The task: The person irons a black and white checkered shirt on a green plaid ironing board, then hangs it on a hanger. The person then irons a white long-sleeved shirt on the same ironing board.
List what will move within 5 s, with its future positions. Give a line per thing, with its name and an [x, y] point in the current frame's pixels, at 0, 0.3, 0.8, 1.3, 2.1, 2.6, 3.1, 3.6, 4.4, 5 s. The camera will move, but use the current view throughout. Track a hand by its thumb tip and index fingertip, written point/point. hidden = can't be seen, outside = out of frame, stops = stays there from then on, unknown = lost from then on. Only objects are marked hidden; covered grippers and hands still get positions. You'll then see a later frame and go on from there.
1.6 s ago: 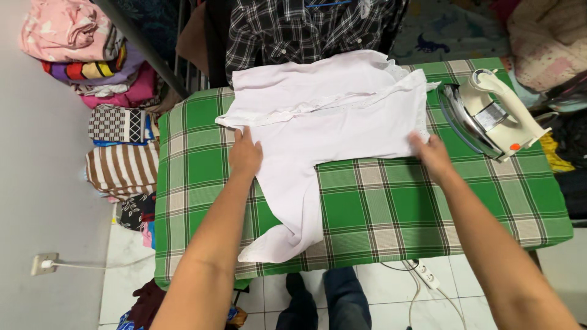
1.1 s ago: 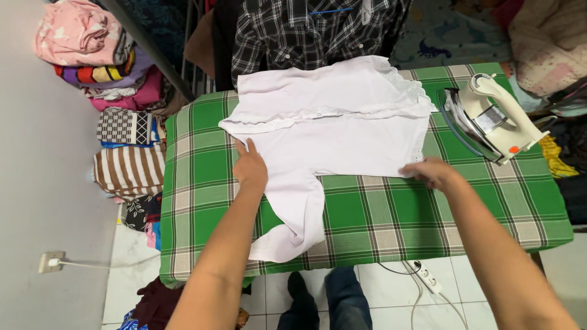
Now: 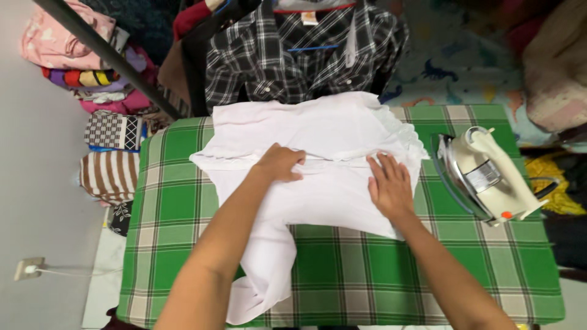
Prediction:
white long-sleeved shirt: [312, 174] [313, 175] [298, 163] stops
cream electric iron: [482, 178] [482, 178] [482, 178] [472, 181] [363, 181] [241, 187] [250, 189] [409, 195] [320, 212] [216, 198]
left hand: [299, 178]/[299, 164] [289, 171]/[288, 158] [244, 165]/[234, 148] [221, 180]/[214, 182] [220, 169]/[214, 169] [185, 152]/[184, 151] [186, 157]/[203, 161] [248, 173]/[231, 157] [224, 174]/[221, 160] [165, 133]/[180, 128]
right hand: [370, 180]/[370, 157] [375, 170]/[378, 159] [440, 143]/[449, 133] [488, 151]/[490, 167] [358, 157]/[370, 165] [229, 169]/[251, 170] [228, 172]/[254, 171] [395, 169]/[409, 176] [302, 208]/[312, 196] [200, 190]/[224, 187]

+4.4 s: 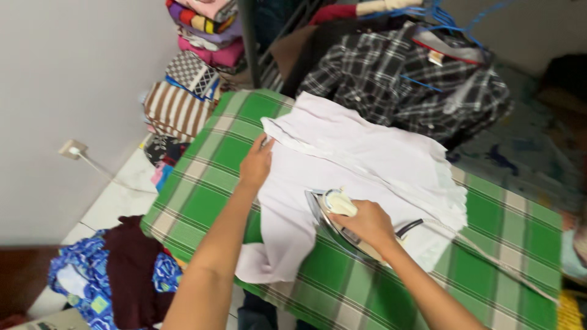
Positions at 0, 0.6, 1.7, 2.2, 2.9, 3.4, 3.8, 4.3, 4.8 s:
white long-sleeved shirt: [349, 174] [349, 174] [349, 174] [349, 174] [349, 174] [349, 174] [349, 174] [331, 185] [337, 172]
cream electric iron: [349, 227] [268, 175] [460, 279] [408, 259] [265, 161] [323, 191] [431, 267] [453, 295] [466, 300]
left hand: [270, 154]/[274, 140] [246, 94]/[257, 96] [292, 175]/[297, 155] [269, 166]/[274, 144] [238, 99]/[241, 92] [277, 136]/[280, 128] [289, 173]/[294, 152] [269, 156]/[254, 152] [295, 136]/[283, 133]
right hand: [331, 217]/[342, 211] [249, 156]/[269, 164] [460, 259]/[477, 270] [398, 246]/[411, 246] [241, 142]/[257, 145] [302, 173]/[320, 178] [426, 245]/[443, 263] [439, 238]/[461, 219] [396, 194]/[398, 184]

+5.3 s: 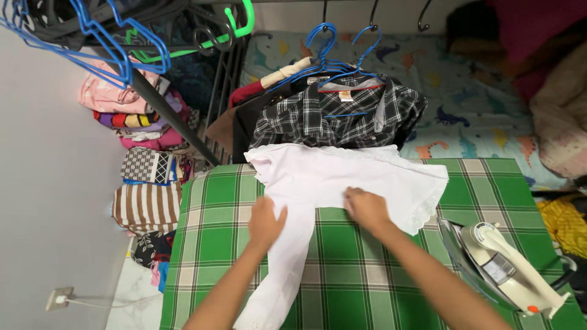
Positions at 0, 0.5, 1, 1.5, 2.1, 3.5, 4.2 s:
white long-sleeved shirt: [335, 182] [338, 176] [342, 182] [353, 185] [344, 184] [329, 176] [329, 176]
left hand: [284, 210]/[272, 207] [277, 206]/[261, 194] [286, 212]/[279, 209] [283, 269]/[286, 259] [225, 252]/[221, 251] [272, 297]/[260, 279] [250, 291]/[231, 277]
right hand: [347, 200]/[347, 195] [304, 240]/[293, 233] [284, 185]/[264, 182] [311, 164]/[310, 158] [285, 182]/[276, 173] [315, 207]/[287, 215] [461, 207]/[476, 201]

